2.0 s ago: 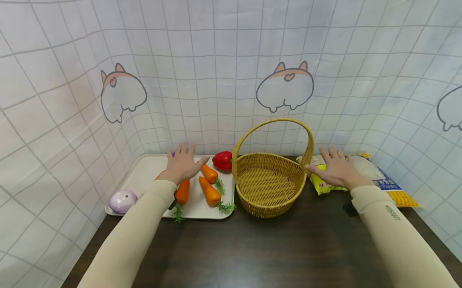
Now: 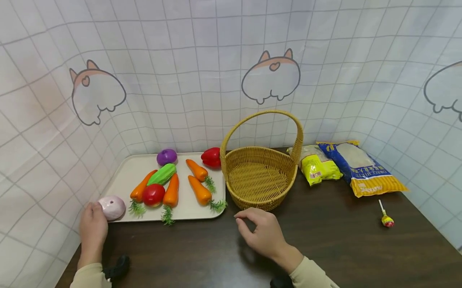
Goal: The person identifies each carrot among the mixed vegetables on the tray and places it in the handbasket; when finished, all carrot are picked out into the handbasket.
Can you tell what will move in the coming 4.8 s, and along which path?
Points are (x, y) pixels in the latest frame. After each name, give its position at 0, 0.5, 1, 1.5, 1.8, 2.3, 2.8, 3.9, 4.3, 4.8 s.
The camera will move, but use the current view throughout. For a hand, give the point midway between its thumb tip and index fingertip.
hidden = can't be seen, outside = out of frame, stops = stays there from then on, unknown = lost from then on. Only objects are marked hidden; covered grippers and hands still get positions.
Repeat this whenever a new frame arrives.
left hand: (97, 201) (98, 211) stops
right hand: (236, 215) (215, 215) (208, 206) (204, 201) (202, 196) (201, 193) (198, 192) (201, 191) (199, 193) (208, 195)

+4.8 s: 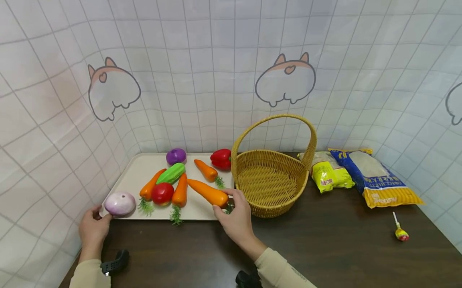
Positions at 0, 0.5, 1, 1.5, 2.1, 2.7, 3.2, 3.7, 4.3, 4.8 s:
orange carrot with green leaves: (211, 194) (237, 198) (272, 187) (280, 171) (270, 167) (268, 168) (267, 170) (267, 173) stops
right hand: (217, 197) (245, 199) (280, 188) (287, 172) (276, 163) (274, 162) (273, 167) (274, 171) (276, 168) (276, 162)

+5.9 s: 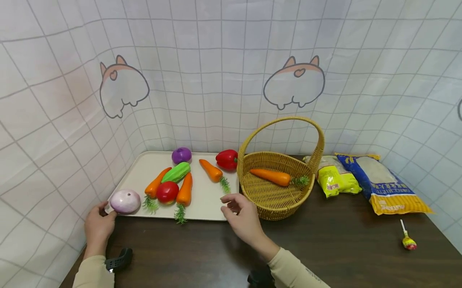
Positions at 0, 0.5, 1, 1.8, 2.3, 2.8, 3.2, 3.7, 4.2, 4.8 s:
orange carrot with green leaves: (212, 170) (212, 170) (212, 170) (212, 168) (208, 169) (209, 167) (209, 171) (204, 183) (207, 190) (206, 190)
right hand: (222, 201) (209, 192) (209, 180) (217, 176) (214, 173) (212, 177) (208, 185) (212, 196) stops

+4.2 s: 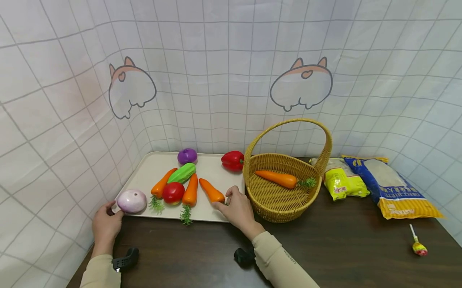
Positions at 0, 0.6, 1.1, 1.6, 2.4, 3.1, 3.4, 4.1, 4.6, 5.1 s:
orange carrot with green leaves: (212, 191) (211, 191) (216, 192) (217, 188) (218, 170) (242, 167) (259, 170) (282, 171) (275, 175) (272, 177)
right hand: (220, 198) (217, 197) (221, 196) (223, 193) (230, 173) (255, 169) (273, 171) (291, 170) (281, 173) (278, 175)

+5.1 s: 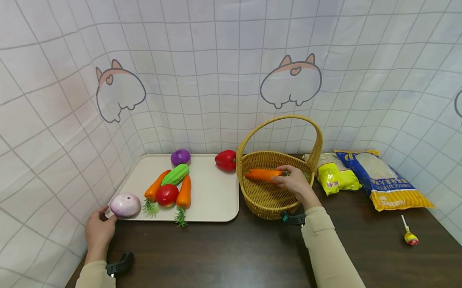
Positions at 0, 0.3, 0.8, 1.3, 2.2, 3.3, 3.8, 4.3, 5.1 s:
orange carrot with green leaves: (266, 175) (265, 175) (265, 185) stops
right hand: (272, 172) (273, 173) (276, 169) (271, 170) (222, 197) (196, 201) (187, 196) (185, 193) (191, 193)

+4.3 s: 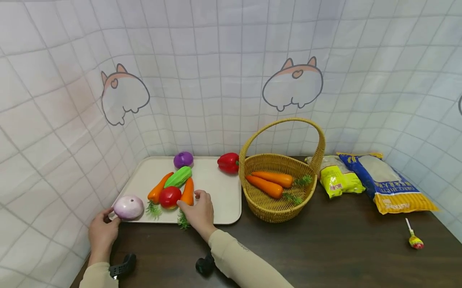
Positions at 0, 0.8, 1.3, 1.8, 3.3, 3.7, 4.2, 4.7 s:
orange carrot with green leaves: (188, 194) (192, 192) (202, 192) (213, 192) (224, 198) (243, 184) (273, 179) (273, 183)
right hand: (188, 195) (194, 195) (206, 196) (217, 194) (239, 194) (257, 182) (284, 176) (282, 179)

